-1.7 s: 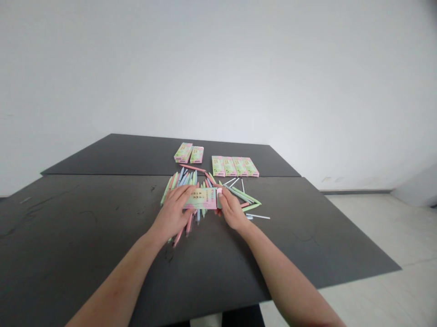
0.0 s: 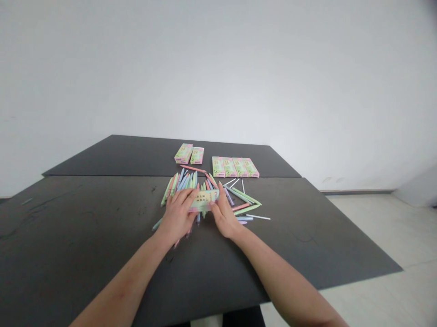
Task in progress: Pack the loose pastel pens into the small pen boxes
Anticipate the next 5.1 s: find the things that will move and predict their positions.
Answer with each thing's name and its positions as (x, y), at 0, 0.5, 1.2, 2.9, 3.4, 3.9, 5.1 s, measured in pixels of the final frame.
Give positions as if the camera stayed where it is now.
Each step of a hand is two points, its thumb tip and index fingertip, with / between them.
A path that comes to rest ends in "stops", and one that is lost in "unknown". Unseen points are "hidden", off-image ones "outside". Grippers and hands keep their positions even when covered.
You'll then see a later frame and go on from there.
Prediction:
pink and green pen box: (201, 200) (201, 198) (197, 195) (206, 161) (206, 157) (207, 155) (207, 167)
left hand: (194, 208)/(200, 189) (193, 207)/(197, 189) (189, 204)/(191, 187) (188, 201)/(189, 185) (186, 204)/(193, 192) (186, 204)/(194, 191) (180, 198)/(185, 189)
right hand: (211, 203)/(219, 182) (212, 201)/(218, 181) (208, 211)/(214, 183) (219, 153)/(220, 151) unknown

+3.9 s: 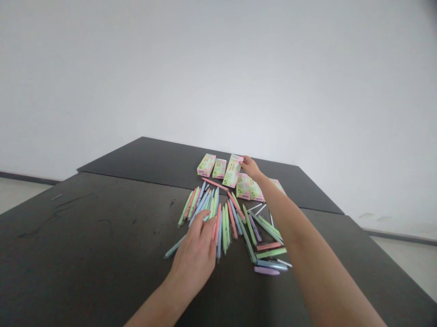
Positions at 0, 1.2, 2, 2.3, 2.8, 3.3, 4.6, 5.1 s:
pink and green pen box: (233, 171) (230, 184) (230, 187) (231, 187) (234, 186) (238, 176) (247, 180) (247, 180)
left hand: (209, 235)/(219, 218) (200, 221)/(207, 210) (198, 224)/(207, 211) (199, 225)/(208, 212) (200, 227)/(210, 215) (200, 227)/(209, 216) stops
right hand: (240, 163)/(238, 159) (234, 174)/(232, 173) (225, 176)/(229, 169) (224, 181)/(230, 169) (226, 180)/(233, 169) (232, 170)/(239, 168) (226, 167)/(230, 166) (217, 172)/(220, 170)

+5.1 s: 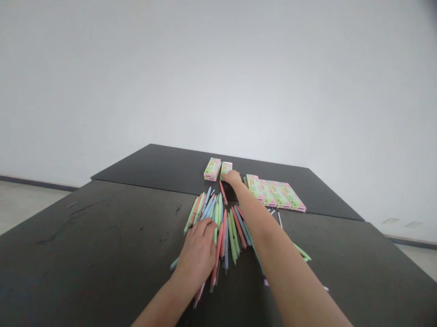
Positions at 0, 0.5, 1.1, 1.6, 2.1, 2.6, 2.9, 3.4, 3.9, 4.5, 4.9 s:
pink and green pen box: (226, 170) (228, 172) (241, 210) (228, 225) (221, 215) (224, 221) (224, 222) (225, 224) (224, 226) (228, 231) (232, 236)
gray-green pastel pen: (279, 236) (279, 236) (279, 236) (279, 236) (279, 236) (279, 236) (278, 234) (279, 237) (277, 237) (285, 237) (298, 242)
left hand: (208, 238)/(218, 228) (209, 238)/(219, 226) (225, 236)/(218, 212) unknown
right hand: (224, 176)/(227, 174) (225, 174)/(228, 173) (243, 234)/(242, 230) (225, 277)/(227, 259) (247, 266)/(239, 259) (296, 239)/(289, 236) (285, 245)/(285, 243) (288, 246)/(286, 246) (288, 257)/(284, 255) (285, 251)/(284, 237) (285, 250)/(285, 244)

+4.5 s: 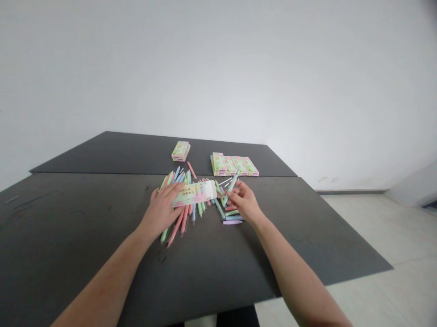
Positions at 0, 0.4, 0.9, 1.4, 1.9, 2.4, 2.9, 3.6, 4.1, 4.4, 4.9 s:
gray-green pastel pen: (231, 187) (237, 186) (224, 191) (216, 194) hidden hidden hidden hidden hidden hidden hidden
gray-green pastel pen: (220, 208) (220, 208) (220, 208) (220, 208) (220, 208) (220, 208) (220, 208) (220, 200) (241, 179) (236, 184) (228, 186)
right hand: (228, 193)/(231, 187) (226, 190)/(229, 188) (217, 194)/(217, 193) (224, 191)/(224, 189) (218, 199)/(213, 193) (219, 201)/(210, 200) (225, 198)/(224, 200) (225, 207)/(228, 206) (252, 182)/(250, 182) (250, 184)/(248, 184) (244, 187)/(242, 186)

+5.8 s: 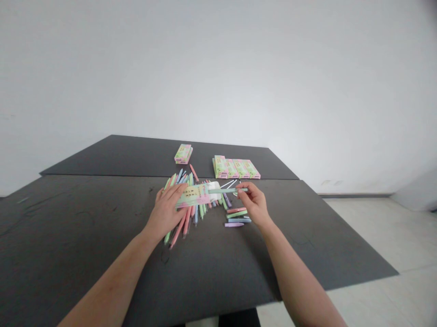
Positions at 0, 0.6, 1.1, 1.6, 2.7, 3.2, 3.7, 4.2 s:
pink and green pen box: (193, 195) (195, 198) (197, 199) (197, 199) (173, 182) stops
gray-green pastel pen: (227, 191) (217, 196) hidden hidden hidden hidden hidden hidden
gray-green pastel pen: hidden hidden hidden hidden (166, 219) (166, 219) (160, 228) (175, 226)
left hand: (184, 204)/(188, 186) (186, 206)/(191, 188) (188, 207)/(193, 190) (188, 208)/(194, 190) (164, 194)/(163, 175) stops
right hand: (239, 191)/(237, 190) (224, 197)/(223, 194) (221, 202)/(214, 197) (219, 204)/(215, 200) (233, 198)/(225, 195) (190, 212)/(181, 213) (165, 229)/(160, 227) (178, 227)/(170, 226)

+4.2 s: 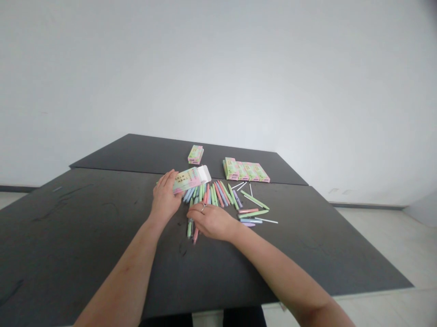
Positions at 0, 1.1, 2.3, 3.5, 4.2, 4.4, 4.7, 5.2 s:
pink and green pen box: (188, 179) (200, 189) (205, 192) (206, 192) (197, 184) (190, 180) (189, 178) (186, 175)
gray-green pastel pen: (192, 221) (236, 186) (226, 191) hidden hidden hidden hidden hidden
left hand: (180, 191)/(180, 173) (191, 195)/(196, 178) (196, 198)/(203, 181) (197, 198)/(204, 182) (188, 192)/(191, 175) (184, 190)/(184, 172) (182, 190)/(181, 171) (178, 188)/(176, 169)
right hand: (195, 221)/(187, 220) (252, 188)/(250, 183) (234, 195)/(236, 190) (227, 195)/(222, 192) (231, 196)/(226, 192) (221, 200)/(215, 199) (198, 208)/(193, 209) (202, 205)/(201, 205)

